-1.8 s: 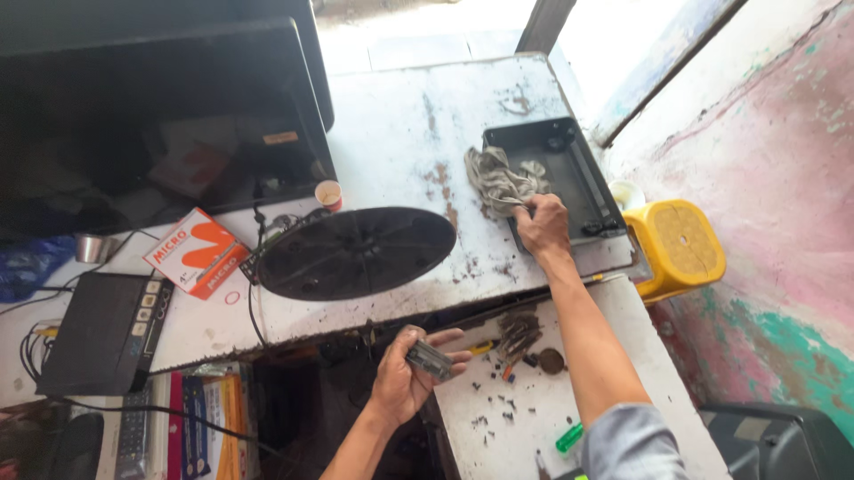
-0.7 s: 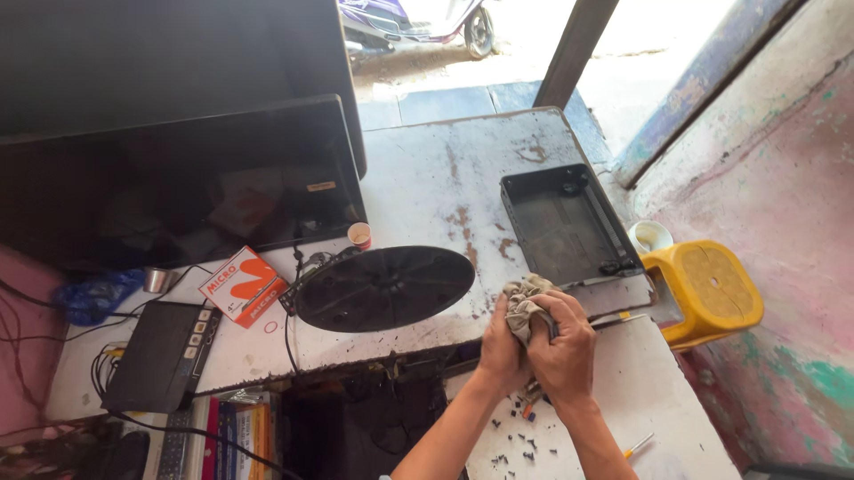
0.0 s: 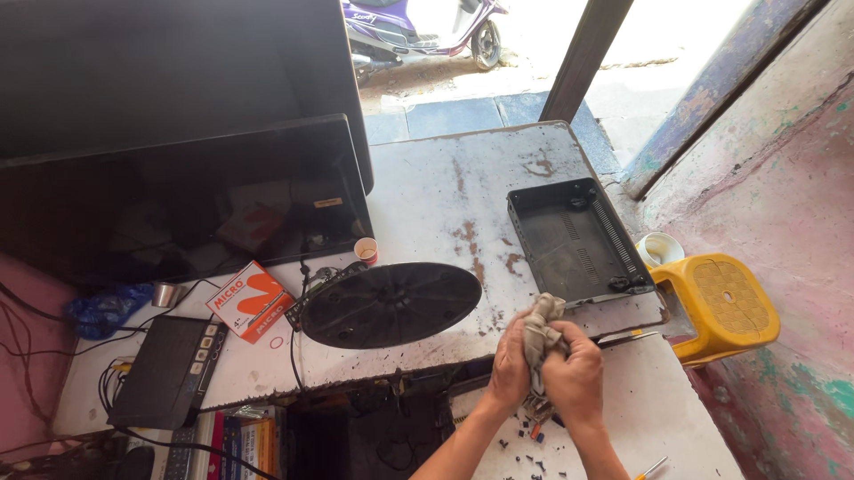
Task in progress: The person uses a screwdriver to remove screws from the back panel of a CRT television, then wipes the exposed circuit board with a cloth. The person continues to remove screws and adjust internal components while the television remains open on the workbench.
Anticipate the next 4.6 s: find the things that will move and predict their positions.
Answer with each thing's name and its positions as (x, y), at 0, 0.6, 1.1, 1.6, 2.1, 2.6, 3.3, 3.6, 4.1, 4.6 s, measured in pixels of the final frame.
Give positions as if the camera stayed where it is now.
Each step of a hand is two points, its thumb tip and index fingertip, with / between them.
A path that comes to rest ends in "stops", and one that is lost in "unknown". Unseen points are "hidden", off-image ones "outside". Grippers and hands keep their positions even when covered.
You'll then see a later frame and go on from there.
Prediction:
grey-beige cloth rag: (539, 340) (527, 339) (563, 224) (548, 271) (548, 271) (548, 271) hidden hidden hidden hidden
small black plastic cover: hidden hidden (492, 367) (524, 420) outside outside outside outside outside outside
left hand: (520, 325)/(543, 310) (508, 328)/(531, 311) (471, 334)/(495, 348) (461, 365)/(519, 391) outside outside outside outside outside outside
right hand: (550, 337)/(544, 325) (544, 336)/(536, 325) (580, 258)/(596, 238) (601, 430)/(605, 423) outside outside outside outside outside outside

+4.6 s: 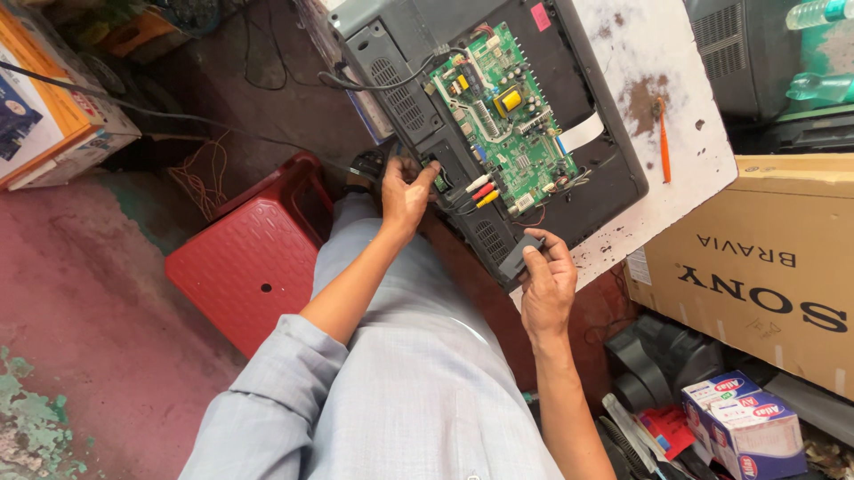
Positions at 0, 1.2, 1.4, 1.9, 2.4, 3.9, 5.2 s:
small black plastic cover: (520, 256) (479, 216) (441, 186) (427, 169) (435, 163) (441, 162) (434, 156)
left hand: (436, 163)/(421, 167) (416, 167)/(403, 166) (418, 188)/(423, 178) (420, 173)/(422, 165) (425, 164)/(416, 171) (428, 165)/(420, 185) (429, 162)/(424, 175)
right hand: (530, 247)/(530, 231) (487, 211)/(497, 186) (445, 190)/(452, 166) (435, 171)/(439, 131) (447, 163)/(452, 146) (495, 193)/(499, 176) (437, 193)/(444, 164)

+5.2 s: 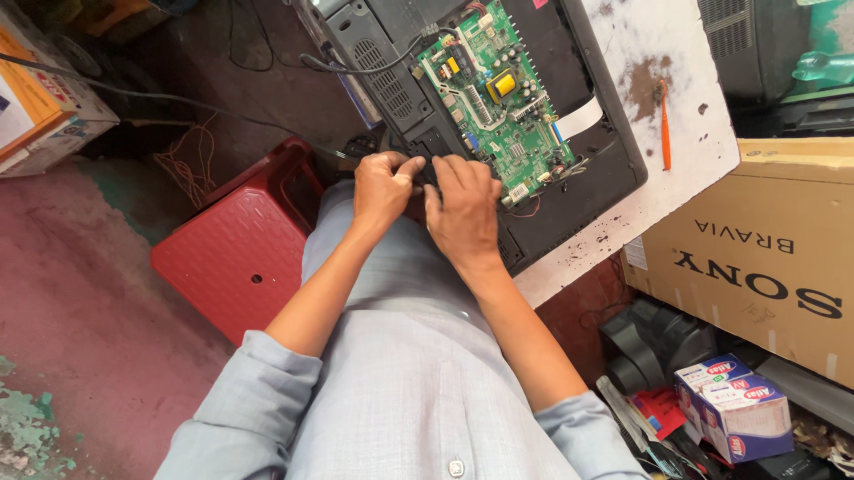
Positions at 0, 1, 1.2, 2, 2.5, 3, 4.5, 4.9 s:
small black plastic cover: (427, 152) (428, 141) (429, 138) (432, 139) (434, 151) (446, 166) stops
left hand: (421, 158)/(417, 171) (421, 154)/(416, 160) (421, 153)/(415, 163) (420, 156)/(411, 162) (429, 154)/(413, 143) (390, 155)/(395, 160) (345, 6)/outside outside
right hand: (430, 191)/(437, 161) (425, 167)/(431, 145) (425, 167)/(430, 145) (423, 163)/(428, 153) (552, 195)/(558, 198) (605, 241)/(615, 233) (616, 141)/(612, 130) (622, 190)/(607, 177)

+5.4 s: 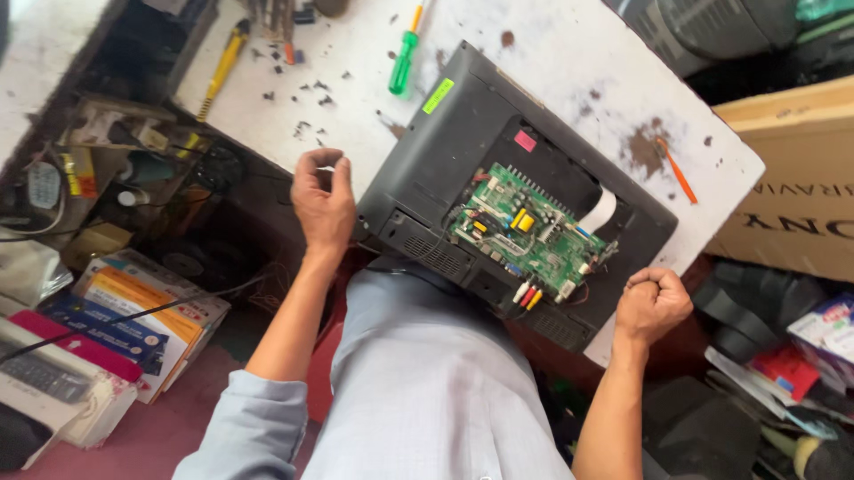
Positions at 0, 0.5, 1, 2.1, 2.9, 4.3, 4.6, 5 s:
green-handled screwdriver: (406, 53) (406, 53) (406, 53) (406, 53) (413, 80) (490, 209) (516, 181) (499, 137)
small dark screw: hidden hidden hidden hidden hidden (369, 241) (356, 197) (371, 151)
left hand: (344, 163)/(338, 160) (333, 172)/(327, 171) (384, 119)/(386, 105) (329, 179)/(327, 171) (316, 240)/(322, 231) (361, 242)/(367, 235) (371, 212)/(368, 189) (346, 218)/(347, 205)
right hand: (649, 288)/(634, 277) (642, 291)/(624, 279) (626, 273)/(606, 269) (492, 223)/(474, 222) (379, 87)/(354, 76) (407, 224)/(440, 190) (432, 195)/(474, 157) (424, 151)/(445, 122)

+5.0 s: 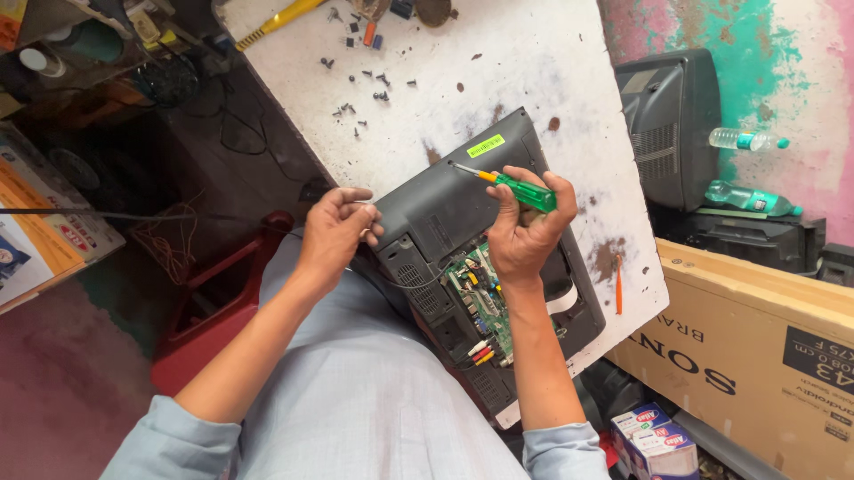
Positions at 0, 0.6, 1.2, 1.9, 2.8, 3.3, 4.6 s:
green-handled screwdriver: (518, 189) (502, 174) hidden hidden hidden (475, 180) (476, 174)
left hand: (371, 209)/(371, 194) (346, 203)/(346, 191) (409, 177)/(415, 171) (434, 180)/(442, 165) (447, 198)/(454, 167) (417, 212)/(409, 188) (340, 134)/(335, 127)
right hand: (502, 188)/(544, 176) (492, 178)/(532, 150) (486, 158)/(512, 136) (441, 175)/(455, 169) unknown

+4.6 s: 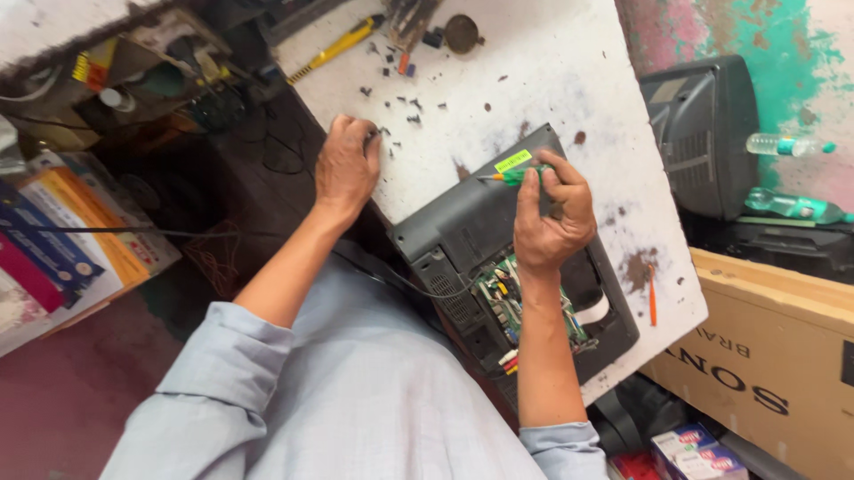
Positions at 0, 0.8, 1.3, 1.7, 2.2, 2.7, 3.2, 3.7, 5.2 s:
green-handled screwdriver: (515, 177) (521, 180) (571, 206) (649, 239) (662, 247) (667, 240) (671, 238) (662, 233) (642, 110)
small dark screw: (379, 132) (448, 168) (488, 190) (529, 195) (546, 200) (549, 197) (553, 197) (554, 194) hidden
left hand: (378, 139)/(373, 132) (405, 190)/(404, 188) (482, 189)/(485, 184) (526, 190)/(531, 189) (538, 195)/(542, 194) (544, 190)/(547, 192) (547, 192)/(550, 192) (551, 193)/(555, 184) (458, 197)/(458, 190)
right hand: (526, 170)/(543, 189) (525, 168)/(546, 187) (562, 201)/(617, 201) (642, 233)/(705, 250) (656, 241)/(714, 263) (653, 236)/(709, 246) (664, 230)/(718, 243) (648, 227)/(698, 237) (656, 109)/(686, 80)

